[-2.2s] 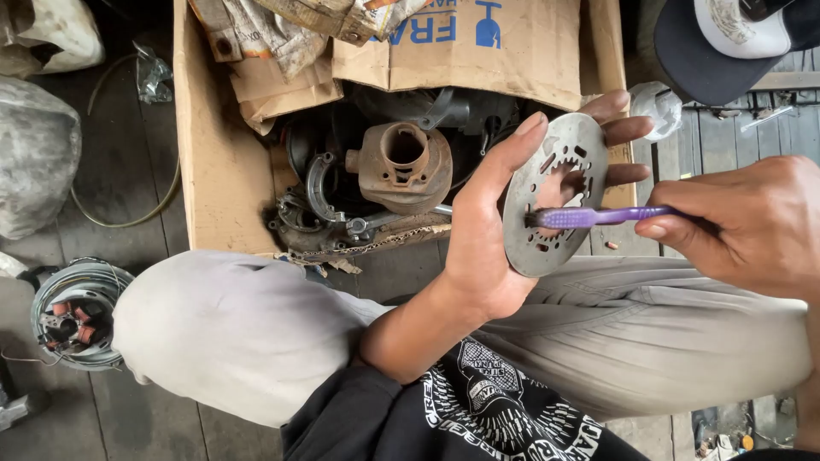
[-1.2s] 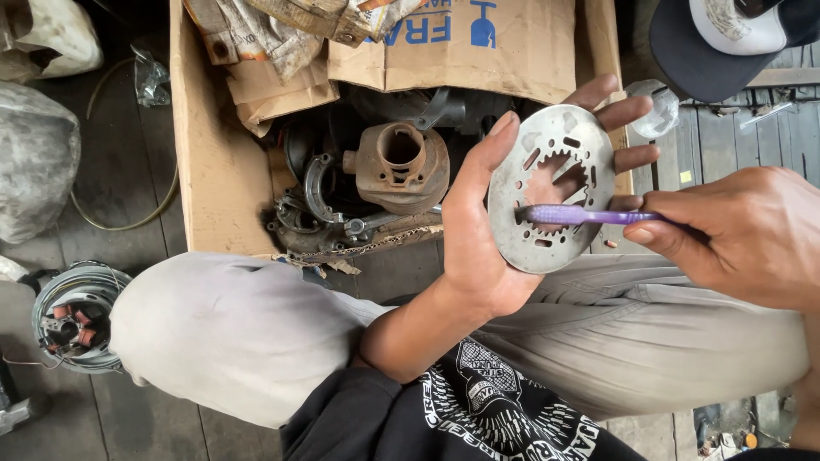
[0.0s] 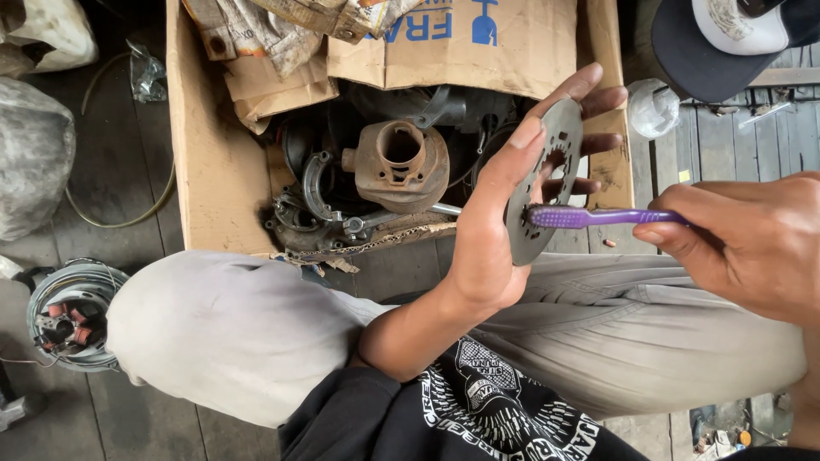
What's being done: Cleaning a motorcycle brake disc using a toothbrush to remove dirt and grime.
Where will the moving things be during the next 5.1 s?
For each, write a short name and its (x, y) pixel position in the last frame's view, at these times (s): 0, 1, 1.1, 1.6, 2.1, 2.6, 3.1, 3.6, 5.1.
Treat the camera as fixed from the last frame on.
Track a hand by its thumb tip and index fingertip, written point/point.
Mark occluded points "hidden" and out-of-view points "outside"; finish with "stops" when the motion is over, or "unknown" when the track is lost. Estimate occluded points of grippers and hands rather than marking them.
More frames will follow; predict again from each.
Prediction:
round slotted metal disc: (545, 181) (550, 182) (551, 183) (549, 182) (539, 175) (448, 193) (484, 238) (516, 243) (477, 215)
purple toothbrush: (618, 216) (617, 216) (617, 222) (621, 213) (626, 199) (618, 227) (617, 242) (623, 241) (585, 224)
left hand: (534, 141)/(602, 75) (541, 135)/(608, 77) (546, 136)/(606, 79) (544, 135)/(602, 76) (536, 143)/(570, 62) (411, 248)/(376, 101) (470, 374)/(466, 224) (511, 365)/(549, 243) (433, 297)/(422, 147)
right hand: (643, 219)/(669, 236) (647, 222)/(678, 243) (648, 226)/(682, 252) (649, 218)/(672, 237) (648, 202)/(678, 228) (645, 253)/(673, 281) (645, 258)/(659, 269) (653, 253)/(656, 257) (622, 236)/(651, 255)

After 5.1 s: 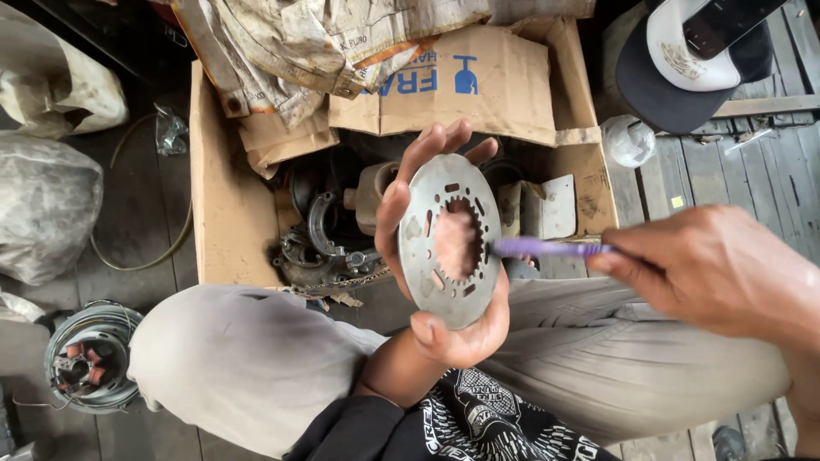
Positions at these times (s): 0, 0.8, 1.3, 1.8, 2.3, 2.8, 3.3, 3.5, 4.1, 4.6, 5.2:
round slotted metal disc: (451, 241) (452, 238) (454, 236) (453, 238) (451, 240) (446, 242) (441, 246) (438, 244) (435, 248) (431, 242) (437, 231)
purple toothbrush: (570, 250) (560, 252) (554, 266) (550, 269) (547, 272) (547, 267) (544, 286) (551, 248) (563, 251) (571, 264) (576, 263)
left hand: (420, 312)/(402, 188) (417, 301)/(396, 179) (422, 297)/(401, 175) (430, 293)/(399, 184) (459, 290)/(393, 187) (438, 296)/(387, 193) (403, 325)/(376, 206) (410, 315)/(375, 212) (415, 330)/(385, 214) (382, 309)/(375, 179) (363, 266)/(387, 151)
right hand: (604, 259)/(634, 276) (596, 257)/(628, 278) (593, 280)/(618, 296) (586, 282)/(622, 296) (582, 284)/(627, 301) (583, 285)/(621, 299) (580, 300)/(609, 312) (591, 267)/(611, 283) (598, 262)/(620, 277) (601, 274)/(631, 291) (605, 270)/(624, 274)

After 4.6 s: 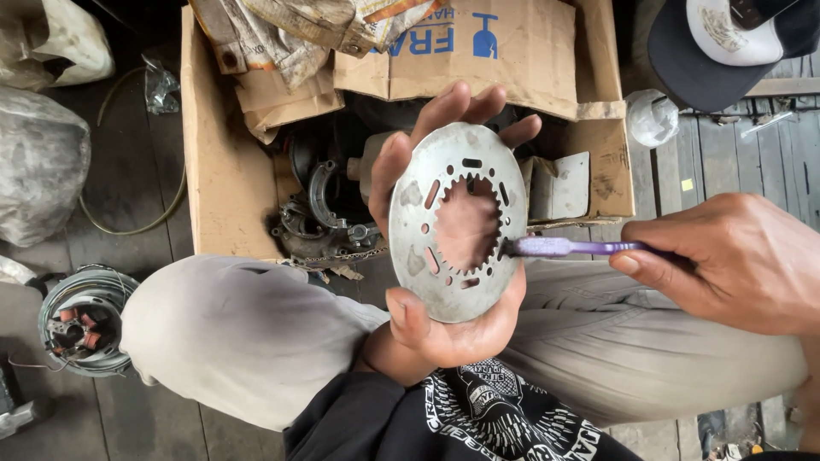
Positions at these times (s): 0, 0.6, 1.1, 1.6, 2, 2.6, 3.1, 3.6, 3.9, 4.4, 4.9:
round slotted metal disc: (459, 222) (461, 208) (480, 224) (483, 225) (517, 242) (474, 234) (469, 225) (462, 220) (454, 218) (458, 222) (453, 206)
purple toothbrush: (589, 247) (595, 247) (611, 249) (613, 252) (621, 251) (606, 245) (590, 254) (572, 252) (552, 258) (545, 238) (548, 212)
left hand: (398, 293)/(398, 145) (376, 244)/(409, 114) (448, 315)/(472, 154) (457, 326)/(487, 167) (513, 377)/(583, 229) (426, 347)/(447, 192) (407, 322)/(415, 174) (401, 313)/(397, 168) (389, 308)/(385, 159) (390, 302)/(388, 155) (398, 283)/(395, 136)
right hand: (622, 260)/(651, 278) (627, 256)/(645, 261) (643, 257)/(652, 256) (646, 258)/(659, 264) (653, 257)/(657, 256) (636, 240)/(658, 260) (620, 255)/(652, 279) (602, 260)/(629, 272) (589, 273)/(616, 282) (566, 257)/(588, 270) (573, 231)/(600, 259)

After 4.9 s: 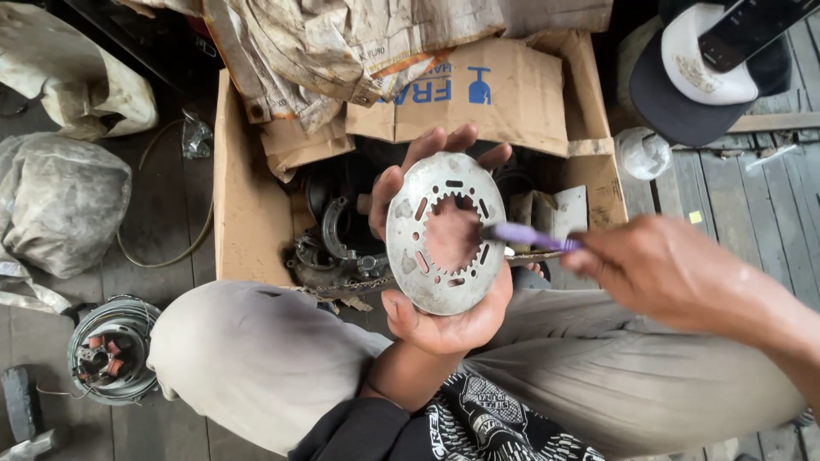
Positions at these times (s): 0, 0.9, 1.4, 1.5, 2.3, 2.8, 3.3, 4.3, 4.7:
round slotted metal disc: (446, 233) (432, 237) (471, 233) (480, 236) (459, 242) (448, 240) (444, 238) (497, 217) (495, 217)
purple toothbrush: (545, 241) (536, 288) (604, 257) (607, 263) (593, 265) (582, 277) (585, 270) (574, 266) (575, 258)
left hand: (402, 301)/(396, 177) (376, 305)/(373, 182) (456, 315)/(468, 183) (469, 315)/(489, 187) (429, 320)/(442, 196) (415, 306)/(422, 193) (407, 304)/(413, 184) (442, 221)/(519, 116) (428, 232)/(509, 116)
right hand: (569, 257)/(597, 284) (561, 306)/(599, 316) (637, 271)/(628, 279) (636, 275)/(621, 278) (616, 273)/(630, 282) (607, 290)/(625, 297) (607, 274)/(608, 272) (591, 263)/(593, 249) (593, 250)/(598, 243)

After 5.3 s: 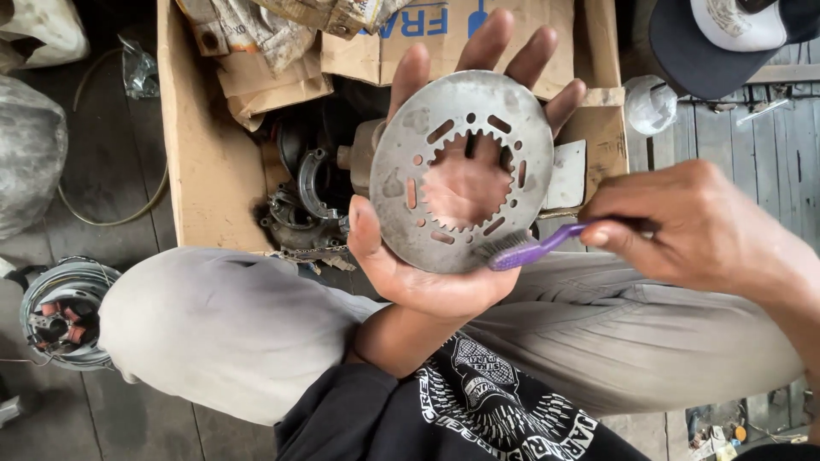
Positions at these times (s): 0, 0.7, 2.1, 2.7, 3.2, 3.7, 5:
round slotted metal disc: (463, 172) (528, 186) (453, 163) (442, 161) (433, 171) (453, 169) (455, 171)
purple toothbrush: (557, 237) (609, 123) (574, 135) (549, 212) (553, 197) (562, 207) (586, 147)
left hand: (369, 199)/(418, 51) (449, 208)/(527, 92) (367, 178)/(435, 52) (360, 186)/(415, 56) (352, 203)/(392, 73) (366, 193)/(432, 62) (365, 189)/(440, 58)
right hand: (587, 235)/(595, 231) (633, 133)/(659, 182) (607, 150)/(622, 188) (587, 214)/(603, 231) (588, 210)/(613, 235) (596, 212)/(621, 237) (622, 169)/(653, 214)

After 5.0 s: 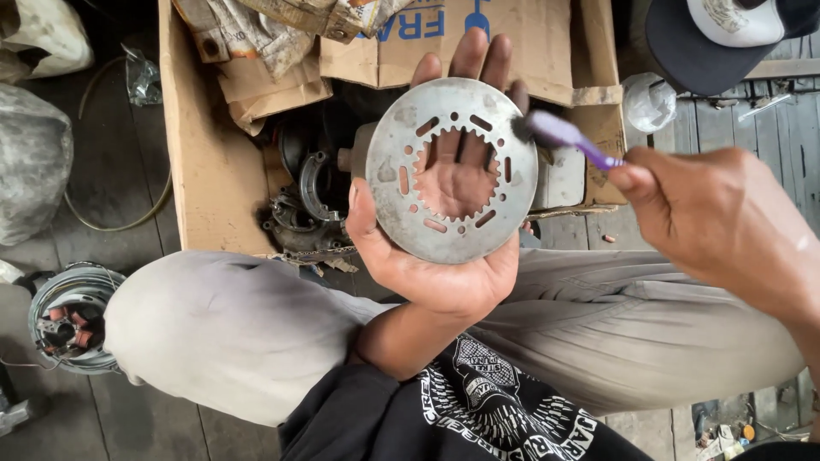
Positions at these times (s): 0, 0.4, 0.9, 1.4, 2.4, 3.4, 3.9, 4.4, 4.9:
round slotted metal disc: (452, 170) (456, 167) (461, 155) (469, 156) (481, 163) (557, 177) (554, 169) (542, 169) (547, 169)
purple toothbrush: (584, 145) (582, 136) (549, 170) (536, 223) (577, 205) (587, 169) (583, 177) (586, 168) (596, 191)
left hand: (364, 189)/(436, 59) (375, 180)/(443, 57) (384, 147)/(453, 51) (384, 141)/(471, 55) (394, 148)/(488, 51) (503, 118)/(600, 77) (514, 116)/(596, 75) (495, 116)/(582, 68) (505, 117)/(595, 76)
right hand: (621, 166)/(653, 211) (615, 152)/(652, 197) (595, 191)/(614, 206) (577, 225)/(599, 241) (622, 209)/(627, 222) (622, 171)/(663, 202) (613, 175)/(633, 191) (617, 153)/(653, 176) (623, 177)/(681, 207)

